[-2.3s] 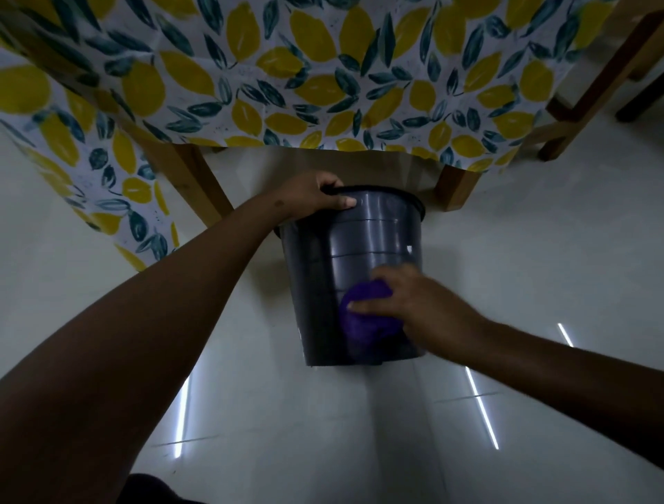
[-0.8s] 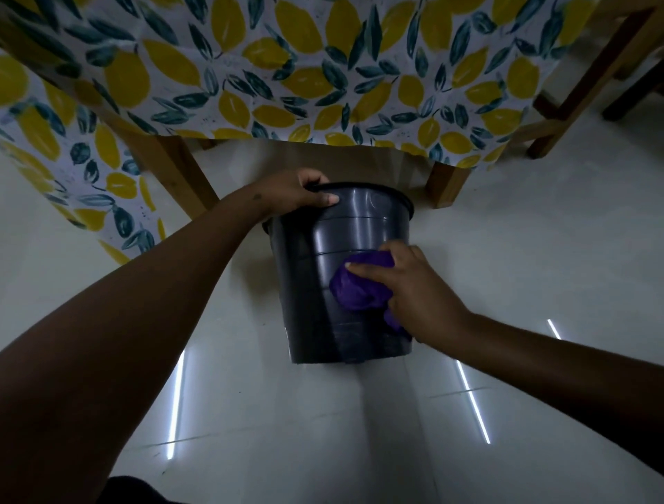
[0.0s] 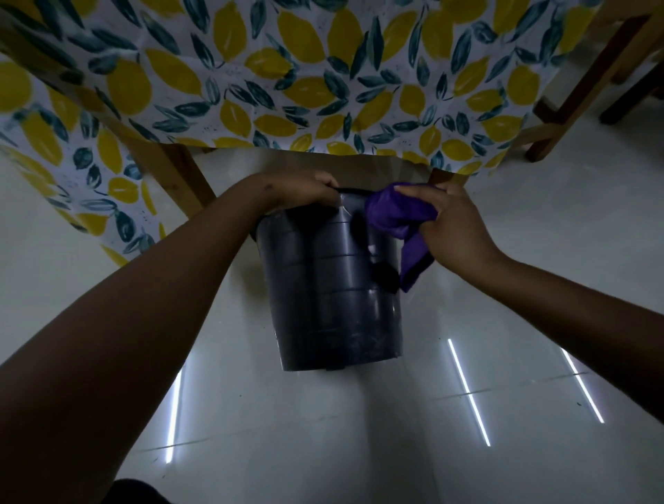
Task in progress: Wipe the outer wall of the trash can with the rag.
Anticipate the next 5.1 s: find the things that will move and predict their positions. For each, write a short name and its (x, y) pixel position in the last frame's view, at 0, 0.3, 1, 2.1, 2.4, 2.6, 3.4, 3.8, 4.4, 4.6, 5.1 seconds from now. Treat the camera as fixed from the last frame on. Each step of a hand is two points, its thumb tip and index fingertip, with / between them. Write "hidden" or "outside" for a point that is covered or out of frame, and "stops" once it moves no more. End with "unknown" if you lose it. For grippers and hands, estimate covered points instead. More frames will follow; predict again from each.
black plastic trash can: (332, 279) (340, 284) (337, 281) (340, 276) (338, 274) (338, 273) (339, 272) (334, 274) (343, 279) stops
purple rag: (400, 220) (380, 244) (338, 314) (364, 273) (340, 321) (355, 305) (354, 306) (349, 286) (335, 290) (378, 238) (357, 260)
left hand: (342, 198)/(341, 197) (347, 199)/(327, 204) (340, 203)/(323, 205) (337, 198)/(330, 200) (330, 198)/(323, 203) (327, 198)/(323, 202) (328, 199)/(320, 203) (372, 196)/(355, 198) (350, 196)/(336, 201) (355, 197)/(342, 201) (359, 197)/(346, 202)
right hand: (432, 224)/(401, 186) (401, 239)/(375, 217) (360, 329)/(319, 303) (384, 287)/(352, 249) (353, 343)/(311, 318) (383, 325)/(342, 288) (387, 330)/(344, 291) (360, 300)/(329, 279) (353, 300)/(318, 272) (391, 238)/(366, 216) (374, 262)/(342, 231)

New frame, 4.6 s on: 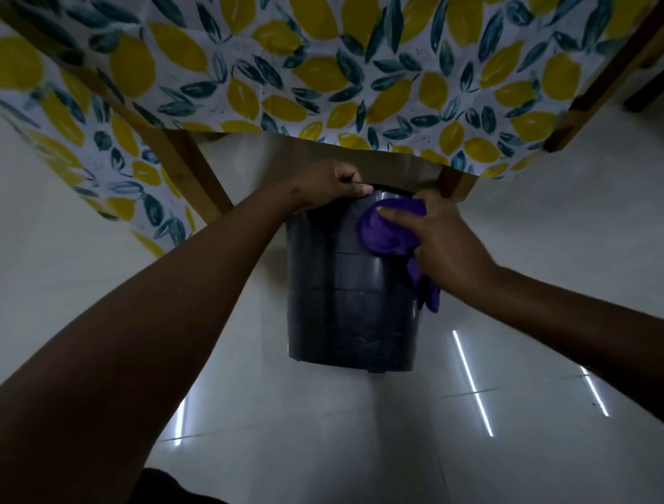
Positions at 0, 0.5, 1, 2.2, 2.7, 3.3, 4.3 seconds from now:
black plastic trash can: (355, 276) (358, 276) (358, 275) (356, 274) (360, 278) (366, 285) (371, 276)
purple rag: (392, 233) (370, 255) (367, 268) (365, 259) (349, 303) (345, 301) (409, 260)
left hand: (368, 189)/(354, 193) (372, 189)/(358, 194) (371, 188)/(356, 193) (362, 189)/(346, 194) (365, 192)/(348, 197) (357, 198)/(350, 204) (335, 206)/(339, 205)
right hand: (406, 233)/(381, 210) (388, 258)/(355, 225) (380, 262)/(350, 247) (376, 260)/(350, 237) (363, 315)/(332, 288) (352, 302)/(326, 275) (427, 262)/(397, 244)

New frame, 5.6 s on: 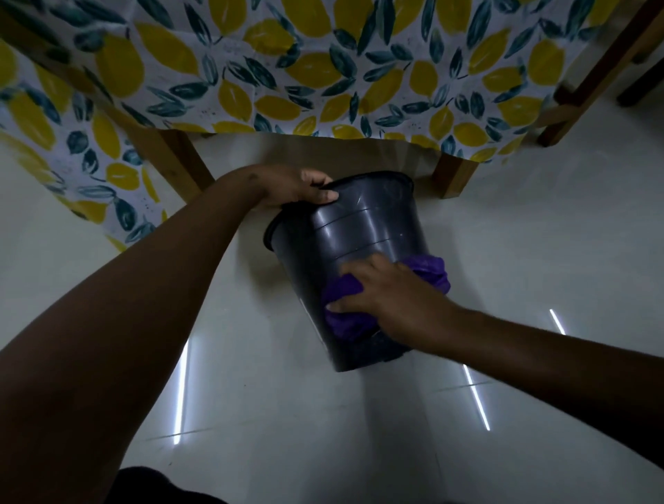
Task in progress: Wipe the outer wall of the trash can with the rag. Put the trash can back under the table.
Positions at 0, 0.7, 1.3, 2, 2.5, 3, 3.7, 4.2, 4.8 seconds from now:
black plastic trash can: (355, 266) (361, 261) (368, 256) (361, 259) (370, 259) (384, 237) (378, 241) (361, 242) (363, 242)
purple rag: (358, 303) (360, 275) (424, 224) (401, 285) (423, 213) (509, 172) (441, 222) (440, 204) (449, 202)
left hand: (335, 198)/(338, 202) (340, 193)/(341, 197) (351, 188)/(351, 192) (349, 190)/(339, 196) (369, 182)/(353, 191) (408, 238)/(385, 228) (359, 336)/(375, 310) (291, 199)/(293, 164) (288, 193)/(296, 158)
right hand: (372, 316)/(326, 299) (371, 287)/(333, 265) (442, 230)/(417, 194) (363, 324)/(319, 306) (444, 219)/(418, 183) (517, 171)/(519, 119) (467, 216)/(434, 183) (442, 195)/(433, 159) (468, 214)/(449, 168)

